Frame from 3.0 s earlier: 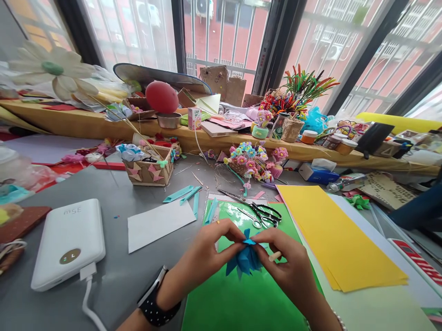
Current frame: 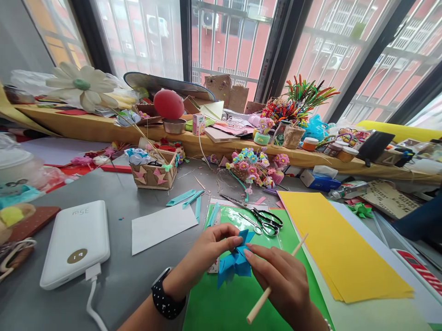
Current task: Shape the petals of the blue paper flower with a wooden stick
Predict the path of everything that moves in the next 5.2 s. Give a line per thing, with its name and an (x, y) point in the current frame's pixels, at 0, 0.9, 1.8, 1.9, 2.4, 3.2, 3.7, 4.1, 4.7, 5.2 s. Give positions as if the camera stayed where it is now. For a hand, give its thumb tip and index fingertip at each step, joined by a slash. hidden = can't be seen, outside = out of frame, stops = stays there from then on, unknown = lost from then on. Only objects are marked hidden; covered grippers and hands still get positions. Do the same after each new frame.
blue paper flower: (238, 258) (245, 235) (257, 236) (257, 236) (258, 237) (248, 245) (249, 242) (241, 227) (243, 229) (247, 236)
wooden stick: (278, 278) (287, 251) (296, 252) (296, 251) (299, 249) (288, 270) (287, 273) (291, 248) (281, 254) (278, 255)
left hand: (247, 241)/(240, 243) (236, 237)/(243, 238) (244, 261)/(255, 260) (244, 262)/(254, 260) (244, 266)/(253, 260) (254, 269)/(247, 215) (254, 261)/(252, 231) (243, 238)/(238, 218) (245, 239)/(236, 224) (253, 246)/(242, 230)
right hand: (254, 265)/(244, 257) (275, 239)/(268, 236) (269, 243)/(270, 253) (269, 242)/(270, 253) (272, 241)/(273, 253) (260, 257)/(258, 265) (263, 256)/(265, 257) (283, 243)/(269, 233) (262, 248)/(256, 240) (257, 249)/(259, 246)

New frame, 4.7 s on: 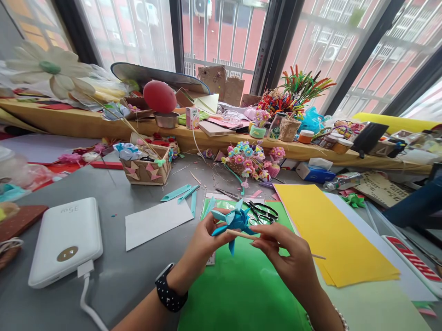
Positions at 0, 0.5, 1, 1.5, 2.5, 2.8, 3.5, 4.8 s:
blue paper flower: (237, 222) (241, 228) (242, 229) (241, 228) (243, 231) (246, 228) (245, 227) (242, 228)
wooden stick: (274, 244) (271, 245) (271, 246) (270, 244) (279, 244) (284, 245) (287, 246) (275, 246)
left hand: (239, 231)/(231, 216) (247, 238)/(237, 222) (247, 239)/(237, 222) (247, 239)/(238, 222) (248, 239)/(240, 223) (236, 236)/(241, 226) (235, 235)/(243, 239) (232, 235)/(245, 242)
right hand: (255, 239)/(250, 231) (251, 240)/(253, 237) (251, 244)/(250, 236) (255, 235)/(250, 235) (259, 236)/(252, 237) (255, 238)/(248, 238) (251, 242)/(245, 243) (248, 239)/(248, 243)

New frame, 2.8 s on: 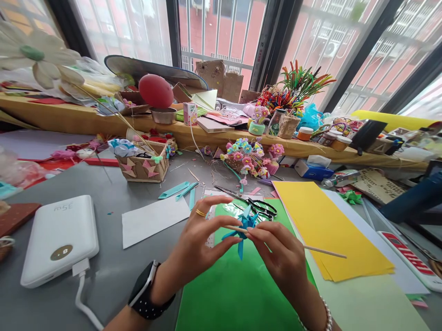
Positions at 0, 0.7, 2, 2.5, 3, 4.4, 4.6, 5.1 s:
wooden stick: (283, 242) (286, 242) (274, 242) (273, 244) (274, 245) (272, 240) stops
left hand: (235, 233)/(240, 223) (234, 232)/(241, 236) (231, 232)/(243, 239) (233, 233)/(245, 240) (234, 234)/(245, 239) (249, 246)/(241, 213) (252, 243)/(241, 214) (249, 238)/(241, 226)
right hand: (253, 235)/(247, 235) (250, 239)/(244, 240) (247, 236)/(247, 240) (245, 236)/(243, 241) (245, 236)/(244, 245) (253, 234)/(251, 240) (255, 232)/(251, 235) (253, 232)/(249, 232)

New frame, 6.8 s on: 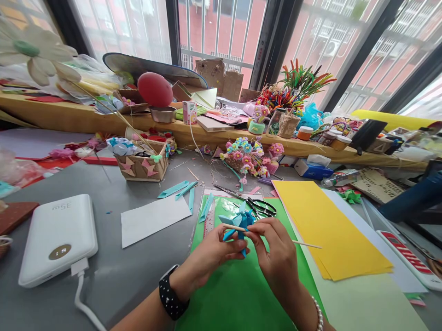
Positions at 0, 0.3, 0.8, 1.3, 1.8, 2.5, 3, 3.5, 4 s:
wooden stick: (271, 236) (271, 237) (270, 239) (270, 238) (268, 240) (268, 238) (268, 238) (269, 238) (285, 233)
right hand: (253, 230)/(248, 233) (253, 231)/(248, 234) (252, 234)/(248, 238) (251, 234)/(248, 238) (250, 234)/(247, 237) (251, 231)/(247, 236) (251, 232)/(248, 236) (250, 233)/(247, 234) (265, 235)/(268, 226)

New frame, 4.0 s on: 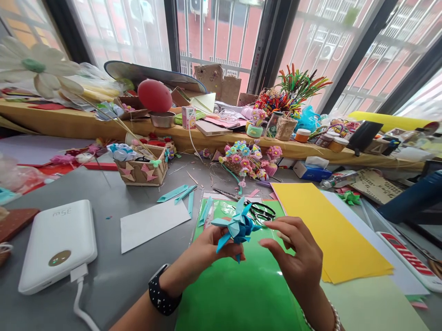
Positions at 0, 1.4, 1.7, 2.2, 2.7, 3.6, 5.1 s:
blue paper flower: (238, 228) (229, 232) (231, 223) (228, 222) (241, 230) (241, 236) (244, 244)
wooden stick: (283, 236) (270, 259) (266, 254) (266, 257) (272, 257) (275, 262) (267, 253)
left hand: (250, 248)/(244, 240) (229, 247)/(235, 220) (228, 224)/(230, 231) (225, 216)/(225, 230) (224, 216)/(218, 210) (239, 242)/(240, 243) (238, 241)/(237, 247)
right hand: (263, 238)/(266, 229) (249, 255)/(248, 250) (248, 249)/(243, 238) (245, 249)/(234, 245) (256, 243)/(251, 234) (250, 248)/(248, 240) (248, 246)/(247, 238)

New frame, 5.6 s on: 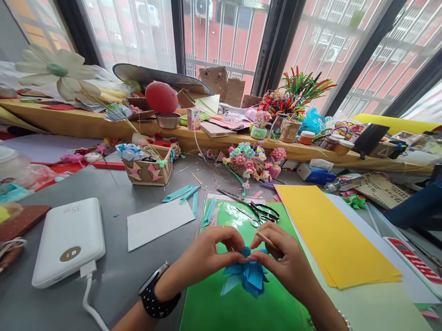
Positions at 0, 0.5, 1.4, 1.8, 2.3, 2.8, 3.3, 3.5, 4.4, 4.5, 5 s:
blue paper flower: (248, 274) (248, 282) (242, 272) (243, 273) (242, 266) (242, 261) stops
wooden stick: (269, 243) (263, 247) (252, 242) (253, 242) (254, 239) (256, 237) (267, 242) stops
left hand: (247, 259)/(243, 260) (250, 269)/(244, 263) (243, 259)/(235, 253) (242, 260)/(236, 253) (244, 252)/(241, 246) (239, 247)/(235, 247) (238, 242)/(235, 247) (239, 242)/(238, 245) (241, 245)/(239, 247) stops
right hand: (249, 251)/(252, 252) (247, 262)/(252, 261) (242, 254)/(246, 252) (242, 256)/(245, 251) (244, 249)/(247, 246) (245, 248)/(247, 246) (247, 244)/(248, 245) (246, 242)/(244, 241) (248, 245)/(249, 248) stops

